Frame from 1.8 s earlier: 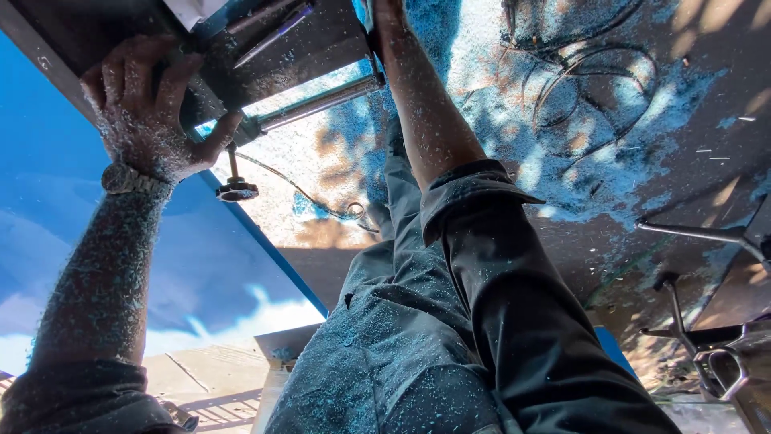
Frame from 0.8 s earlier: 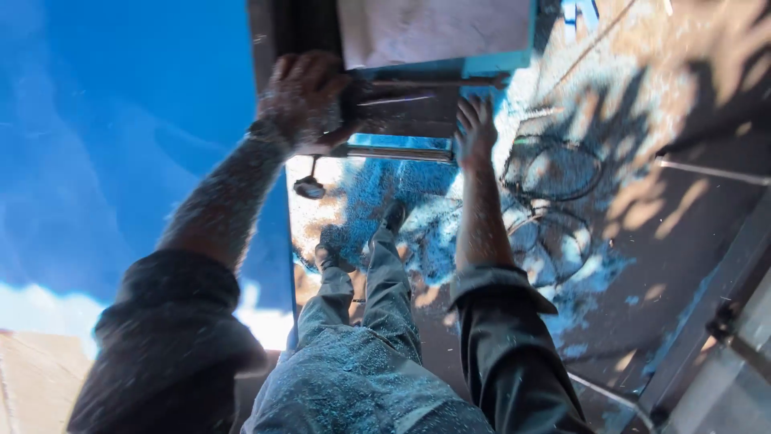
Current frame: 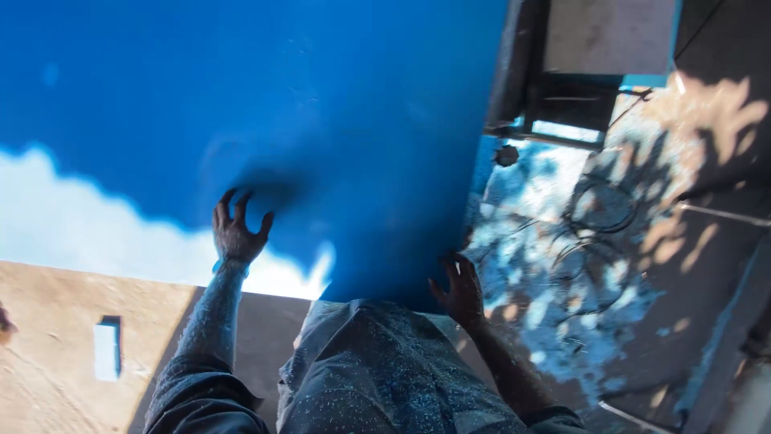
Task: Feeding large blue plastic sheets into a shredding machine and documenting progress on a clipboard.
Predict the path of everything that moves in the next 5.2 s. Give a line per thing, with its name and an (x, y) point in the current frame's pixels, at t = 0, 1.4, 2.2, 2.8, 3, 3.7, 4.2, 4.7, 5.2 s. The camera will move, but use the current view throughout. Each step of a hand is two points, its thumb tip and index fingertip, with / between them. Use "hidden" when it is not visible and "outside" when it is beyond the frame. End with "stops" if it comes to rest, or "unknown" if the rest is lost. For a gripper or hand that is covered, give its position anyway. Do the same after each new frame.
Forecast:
large blue plastic sheet: (253, 127) (230, 131) (227, 133) (226, 126) (224, 120) (227, 111) (229, 98) (231, 85) (240, 77)
left hand: (272, 214)/(251, 190) (151, 235)/(170, 222) (157, 284)/(161, 218) (160, 267)/(160, 202) (161, 258)/(160, 197) (164, 237)/(163, 171) (166, 216)/(167, 148) (163, 198)/(168, 128) (164, 181)/(172, 108)
right hand: (430, 275)/(441, 253) (348, 311)/(353, 263) (356, 306)/(358, 254) (369, 292)/(372, 240) (369, 288)/(374, 234) (376, 267)/(384, 210) (380, 249)/(390, 190) (384, 231)/(393, 171) (389, 215)/(397, 154)

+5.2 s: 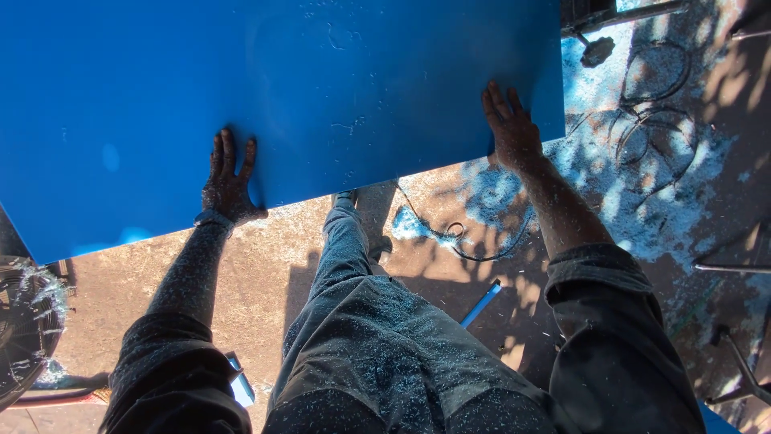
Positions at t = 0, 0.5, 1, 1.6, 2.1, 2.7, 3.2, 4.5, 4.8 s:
large blue plastic sheet: (277, 82) (278, 70) (270, 47) (239, 29) outside outside outside outside outside
left hand: (269, 215)/(251, 139) (261, 195)/(242, 114) (255, 171)/(234, 86) (246, 142)/(219, 48) (236, 108)/(205, 7) (215, 60)/outside (203, 26)/outside outside outside
right hand: (490, 160)/(486, 92) (489, 140)/(484, 67) (487, 116)/(481, 39) (482, 88)/outside (478, 54)/outside (470, 7)/outside outside outside outside

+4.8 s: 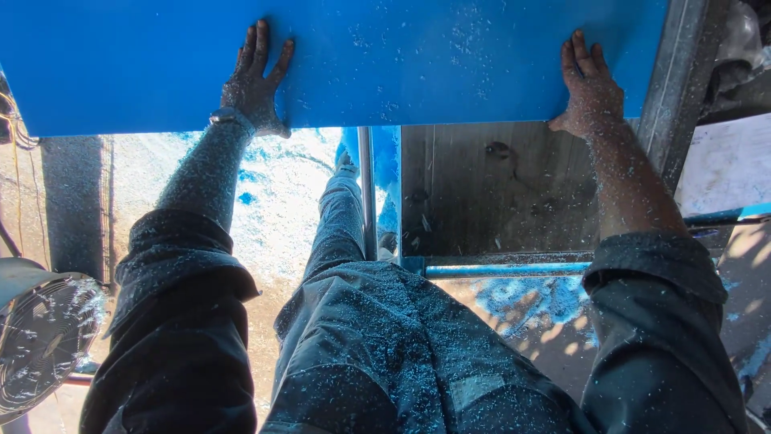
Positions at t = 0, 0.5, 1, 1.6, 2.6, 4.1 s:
large blue plastic sheet: (325, 58) (329, 40) (336, 28) (336, 26) (338, 1) hidden
left hand: (289, 136)/(289, 40) (285, 106)/(283, 3) (280, 86)/outside (280, 83)/outside (277, 60)/outside unknown
right hand: (550, 126)/(567, 41) (554, 98)/(570, 8) (559, 79)/outside (560, 72)/outside (565, 50)/outside outside

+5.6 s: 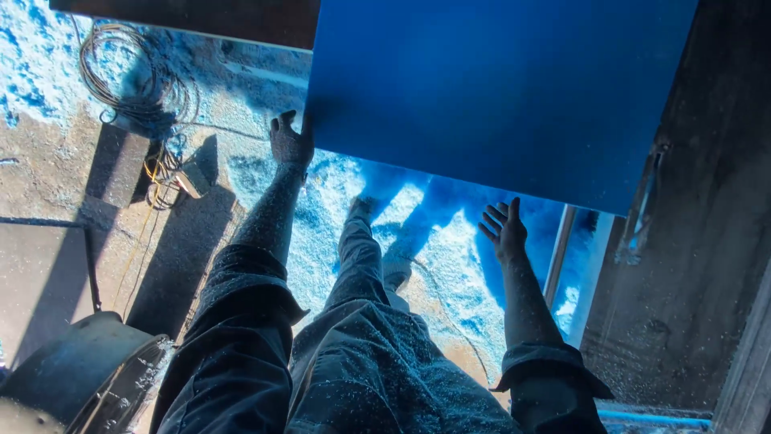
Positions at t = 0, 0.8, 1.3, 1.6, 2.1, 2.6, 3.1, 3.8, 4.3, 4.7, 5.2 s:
large blue plastic sheet: (488, 84) (469, 69) (456, 95) (435, 118) (430, 184) (425, 263) (400, 355) (398, 417) (401, 418) outside outside
left hand: (308, 110)/(292, 109) (287, 99)/(294, 127) (268, 28)/(285, 41) (268, 51)/(291, 43) (260, 146)/(273, 138) (266, 300)/(270, 300) (260, 384)/(260, 376) outside outside outside outside
right hand: (515, 201)/(499, 202) (486, 186)/(480, 194) (490, 214)/(485, 214) (490, 226)/(474, 228) (468, 307)/(456, 302) (444, 388)/(434, 377) outside outside outside outside outside

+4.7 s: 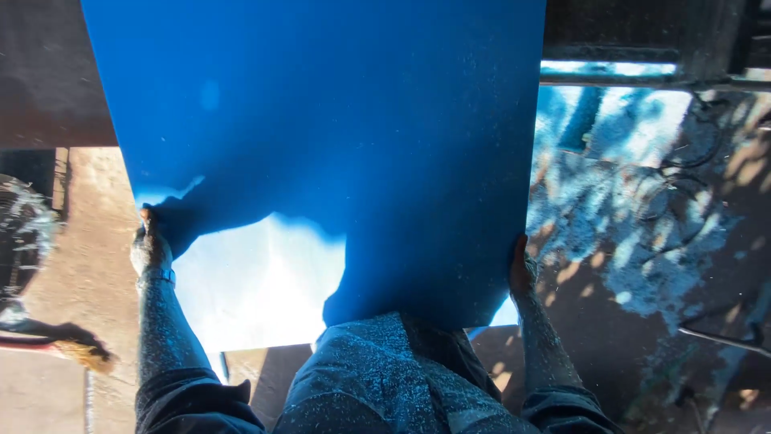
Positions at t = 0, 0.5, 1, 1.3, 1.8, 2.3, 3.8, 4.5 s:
large blue plastic sheet: (325, 145) (419, 141) (456, 126) (458, 126) (469, 125) (467, 125) (466, 134) (465, 125)
left hand: (144, 214)/(157, 230) (238, 211)/(243, 223) (276, 184)/(285, 209) (284, 176)/(289, 199) (287, 172)/(290, 193) (291, 168)/(295, 191) (324, 123)/(271, 125) (315, 114)/(257, 115)
right hand: (526, 241)/(512, 266) (566, 236)/(560, 240) (637, 220)/(640, 218) (646, 216)/(648, 218) (635, 212)/(643, 215) (645, 210)/(644, 216) (494, 303)/(485, 294) (498, 296)/(496, 297)

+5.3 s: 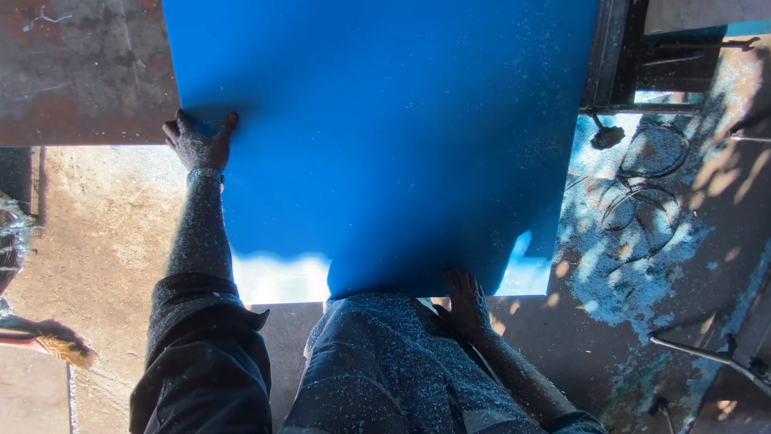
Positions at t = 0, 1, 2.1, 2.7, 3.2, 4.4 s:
large blue plastic sheet: (385, 130) (381, 114) (381, 72) (383, 55) (387, 43) (388, 26)
left hand: (234, 119)/(174, 110) (304, 292)/(290, 230) (285, 242)/(285, 180) (287, 217)/(285, 149) (281, 198)/(284, 120) (278, 147)/(279, 55)
right hand: (433, 304)/(443, 269) (464, 278)/(479, 233) (473, 238)/(485, 190) (473, 214)/(488, 162) (477, 194)/(492, 135) (487, 147)/(498, 76)

